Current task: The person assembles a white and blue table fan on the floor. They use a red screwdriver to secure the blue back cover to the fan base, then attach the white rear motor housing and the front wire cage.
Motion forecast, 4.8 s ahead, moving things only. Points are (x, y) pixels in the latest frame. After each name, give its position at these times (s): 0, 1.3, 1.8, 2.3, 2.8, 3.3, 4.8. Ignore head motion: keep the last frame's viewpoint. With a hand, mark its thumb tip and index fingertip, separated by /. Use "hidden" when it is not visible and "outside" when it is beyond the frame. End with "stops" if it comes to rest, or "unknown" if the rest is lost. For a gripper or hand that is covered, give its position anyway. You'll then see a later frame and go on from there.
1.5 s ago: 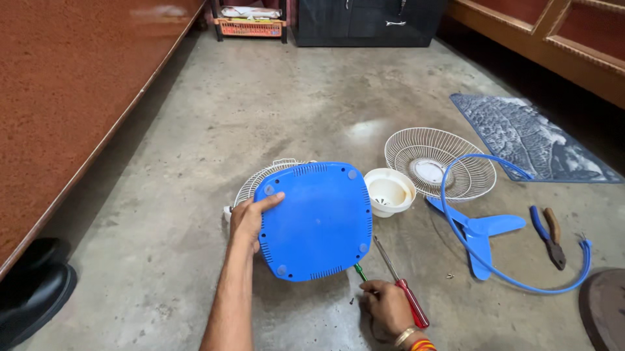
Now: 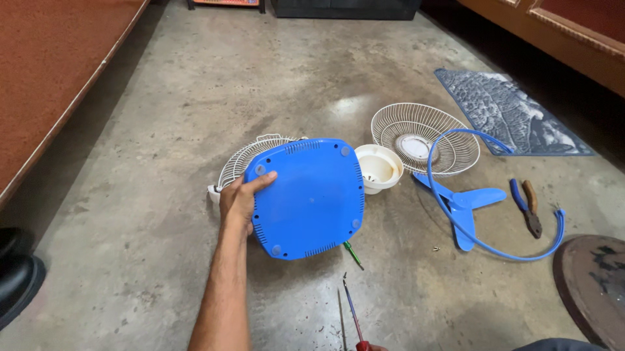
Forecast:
red-handled screwdriver: (360, 338) (366, 338) (365, 287) (329, 206) (319, 196) (318, 199) (330, 209)
small dark screw: (345, 276) (348, 280) (310, 213) (276, 148) (268, 142) (269, 147) hidden
right hand: (370, 314)/(372, 316) (365, 329)/(369, 328) (371, 292)/(370, 285) (337, 213)/(323, 223) (322, 198)/(315, 211) (316, 202)/(314, 212) (340, 233)/(329, 198)

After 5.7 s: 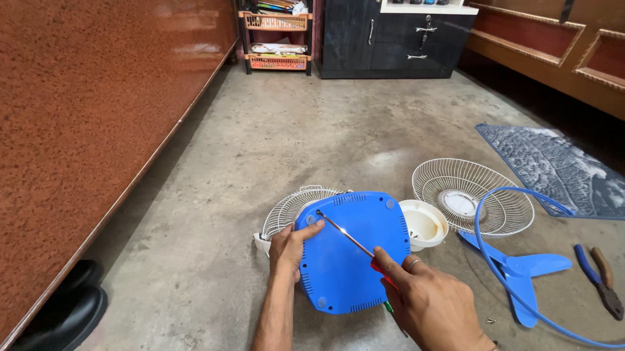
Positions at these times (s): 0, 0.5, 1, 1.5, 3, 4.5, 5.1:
red-handled screwdriver: (376, 261) (361, 242) (334, 214) (359, 222) (361, 224) (348, 227) (370, 220)
right hand: (384, 285)/(373, 246) (384, 268)/(361, 229) (378, 242)/(369, 224) (383, 229)/(368, 229) (376, 237)/(365, 231) (367, 236)/(361, 225) (367, 217)/(389, 241)

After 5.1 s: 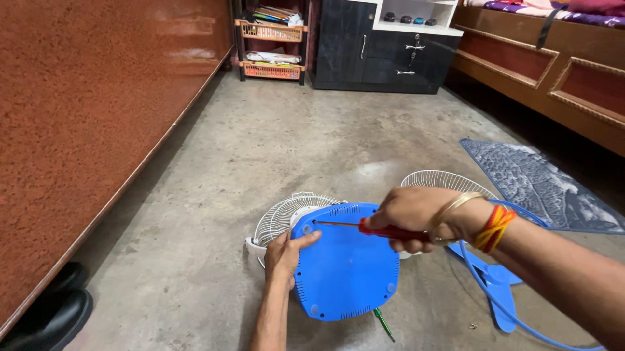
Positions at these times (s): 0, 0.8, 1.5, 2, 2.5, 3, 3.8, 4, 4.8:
white and blue table fan: (345, 260) (345, 262) (345, 264) (348, 261) (347, 259) (347, 260) (347, 261) (338, 262) (353, 278)
red-handled screwdriver: (363, 225) (369, 238) (315, 204) (424, 240) (411, 246) (375, 253) (358, 243) (339, 235) (378, 305)
left hand: (316, 235)/(310, 228) (319, 238)/(312, 229) (318, 238)/(312, 231) (319, 234)/(313, 233) (316, 231)/(304, 232) (321, 233)/(306, 232) (322, 234)/(311, 237) (323, 235)/(311, 238) (344, 280)/(321, 250)
right hand: (361, 223)/(381, 246) (385, 252)/(376, 240) (319, 223)/(327, 208) (401, 247)/(402, 252) (409, 271)/(421, 252) (383, 273)/(374, 251) (371, 264)/(358, 250) (356, 254)/(359, 253) (399, 337)/(382, 293)

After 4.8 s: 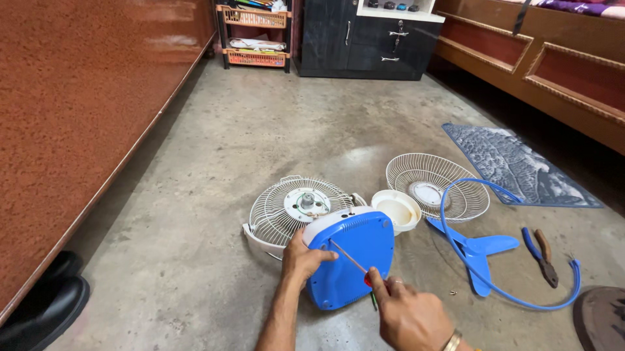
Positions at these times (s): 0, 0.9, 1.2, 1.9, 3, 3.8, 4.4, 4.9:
red-handled screwdriver: (368, 276) (366, 288) (376, 283) (371, 288) (374, 276) (371, 277) stops
right hand: (387, 303)/(372, 265) (374, 310)/(365, 285) (391, 291)/(385, 285) (381, 304)/(374, 279) (384, 289)/(380, 275) (380, 291)/(378, 273) (376, 289)/(374, 274) (388, 309)/(362, 275)

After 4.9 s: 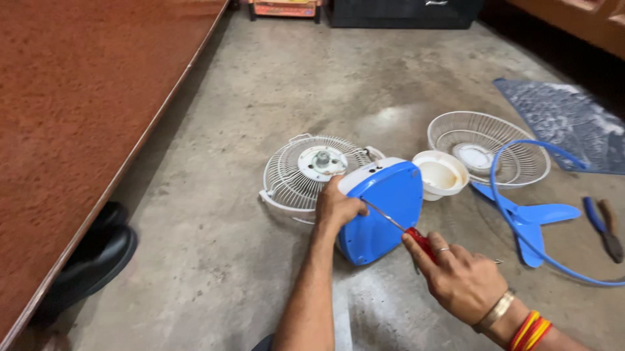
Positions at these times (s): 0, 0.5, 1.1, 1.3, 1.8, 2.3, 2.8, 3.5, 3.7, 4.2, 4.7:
red-handled screwdriver: (408, 233) (409, 229) (407, 228) (408, 229) (408, 233) (408, 229) (409, 236) (410, 231) (404, 229) (409, 220) (405, 223)
left hand: (366, 209)/(351, 183) (366, 208)/(350, 178) (366, 208)/(346, 174) (367, 209)/(346, 174) (371, 208)/(346, 170) (369, 207)/(347, 173) (369, 209)/(341, 171) stops
right hand: (431, 268)/(404, 232) (418, 241)/(417, 226) (420, 244)/(417, 224) (419, 241)/(416, 228) (422, 252)/(416, 224) (419, 255)/(411, 232) (414, 224)/(407, 225) (419, 236)/(414, 224) (416, 243)/(417, 214) (423, 235)/(419, 217) (434, 248)/(407, 220)

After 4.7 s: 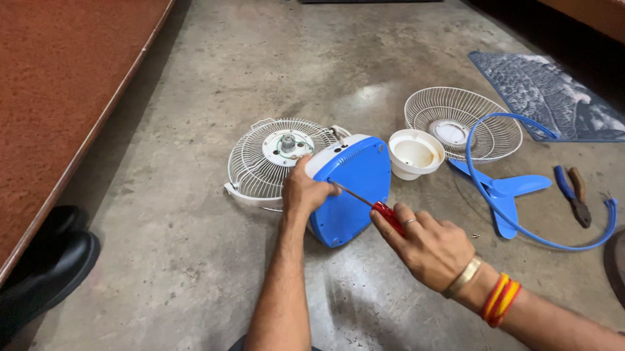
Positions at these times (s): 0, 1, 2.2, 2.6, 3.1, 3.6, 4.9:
white and blue table fan: (346, 186) (346, 185) (346, 185) (348, 185) (339, 182) (329, 185) (337, 197)
red-handled screwdriver: (377, 209) (378, 207) (380, 206) (379, 206) (450, 230) (428, 227) hidden
left hand: (338, 190)/(311, 156) (341, 190)/(315, 156) (340, 191)/(313, 155) (341, 191)/(314, 155) (301, 173)/(278, 169) (275, 205)/(280, 225) (292, 187)/(296, 183)
right hand: (406, 232)/(379, 205) (389, 223)/(383, 205) (387, 223)/(381, 203) (393, 224)/(377, 200) (457, 249)/(454, 227) (427, 240)/(426, 228) (389, 177)/(381, 176)

